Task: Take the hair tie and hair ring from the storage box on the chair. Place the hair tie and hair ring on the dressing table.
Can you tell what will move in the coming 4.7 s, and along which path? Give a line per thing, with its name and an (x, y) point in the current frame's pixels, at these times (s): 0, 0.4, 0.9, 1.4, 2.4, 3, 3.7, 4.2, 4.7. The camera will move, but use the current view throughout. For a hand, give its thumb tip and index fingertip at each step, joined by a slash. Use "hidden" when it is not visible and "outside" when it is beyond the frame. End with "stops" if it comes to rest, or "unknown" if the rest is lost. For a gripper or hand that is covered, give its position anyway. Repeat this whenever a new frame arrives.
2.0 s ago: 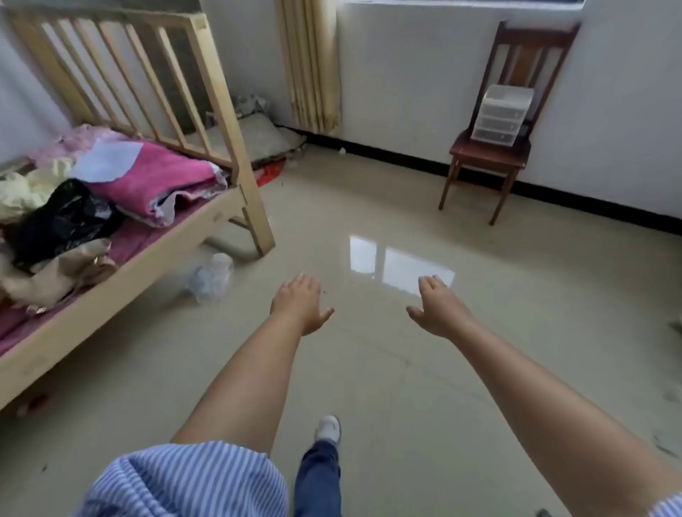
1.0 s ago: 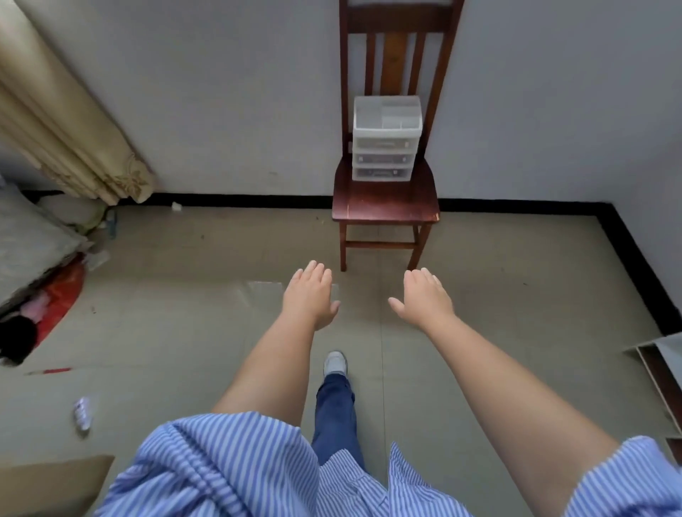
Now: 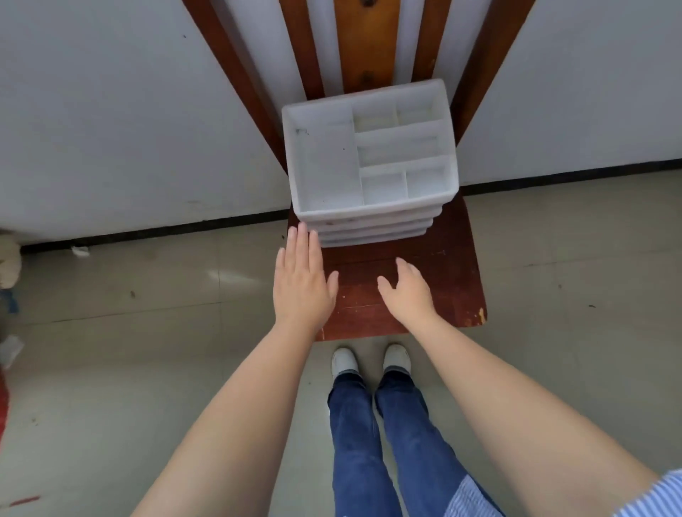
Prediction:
clear plastic storage box drawer: (371, 236) (369, 235) (391, 262) (382, 265) (375, 235) (412, 240) hidden hidden hidden
pale grey scrunchie: hidden hidden (339, 252) (332, 256) (315, 266) (511, 314) hidden hidden hidden
yellow hair tie: hidden hidden (408, 218) (422, 220) (360, 281) (529, 350) hidden hidden hidden
left hand: (332, 268)/(307, 228) (308, 255)/(307, 214) (324, 250)/(309, 206) (345, 263)/(346, 246) (297, 292)/(306, 285) (467, 318)/(478, 318) unknown
right hand: (380, 276)/(399, 257) (363, 229)/(374, 212) (389, 282)/(381, 282) (411, 247)/(410, 233) (379, 276)/(374, 282) (538, 371)/(529, 361) unknown

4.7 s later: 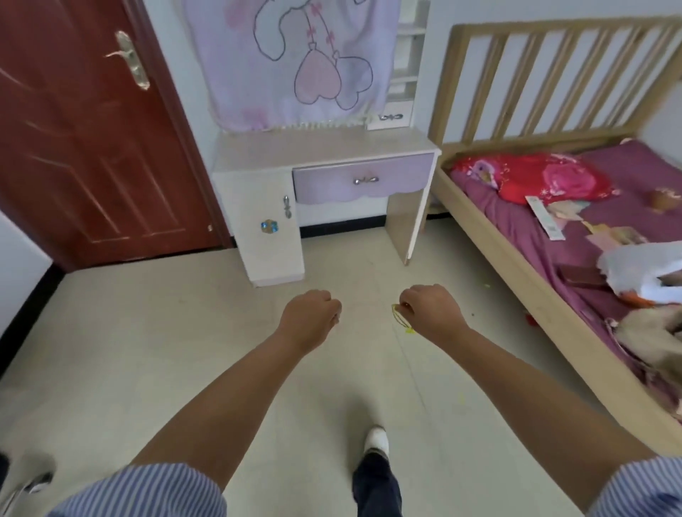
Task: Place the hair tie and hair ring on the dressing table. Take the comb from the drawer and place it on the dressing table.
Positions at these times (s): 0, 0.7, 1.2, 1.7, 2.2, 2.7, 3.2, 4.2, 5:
pale grey scrunchie: hidden hidden (345, 128) (340, 141) stops
yellow hair tie: (402, 319) (369, 153) (365, 124) (365, 141) stops
lilac-fronted dressing table drawer: (364, 179) (364, 179) (364, 179) (364, 179) (364, 179) (372, 182) (374, 190) (372, 218) (372, 218)
teal tail comb: hidden hidden hidden hidden hidden hidden (354, 180) (337, 199) (307, 155)
teal wide-tooth comb: hidden hidden hidden hidden hidden hidden (357, 184) (351, 198) (346, 147)
left hand: (334, 309)/(334, 310) (329, 139)/(329, 143) (340, 123)/(340, 127) (343, 143)/(344, 143) (349, 180)/(345, 171) (340, 189)/(334, 177) (343, 204)/(342, 195) (339, 197)/(341, 200) (308, 155)/(300, 151)
right hand: (399, 298)/(408, 303) (371, 147)/(375, 151) (371, 120)/(368, 122) (369, 150)/(364, 142) (385, 179)/(382, 172) (377, 185)/(374, 189) (390, 195)/(384, 188) (365, 197)/(362, 196) (337, 134)/(333, 126)

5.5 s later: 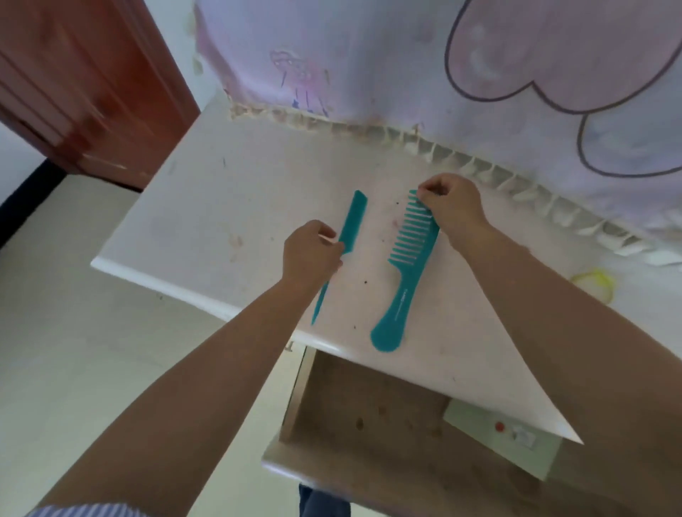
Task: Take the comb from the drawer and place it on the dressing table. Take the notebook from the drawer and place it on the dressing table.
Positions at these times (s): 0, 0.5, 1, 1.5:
left hand: (333, 244)/(330, 237) (328, 229)/(329, 229) (490, 454)/(482, 446) (452, 435)/(440, 427)
right hand: (417, 191)/(413, 190) (420, 194)/(421, 188) (519, 480)/(510, 477) (529, 449)/(531, 450)

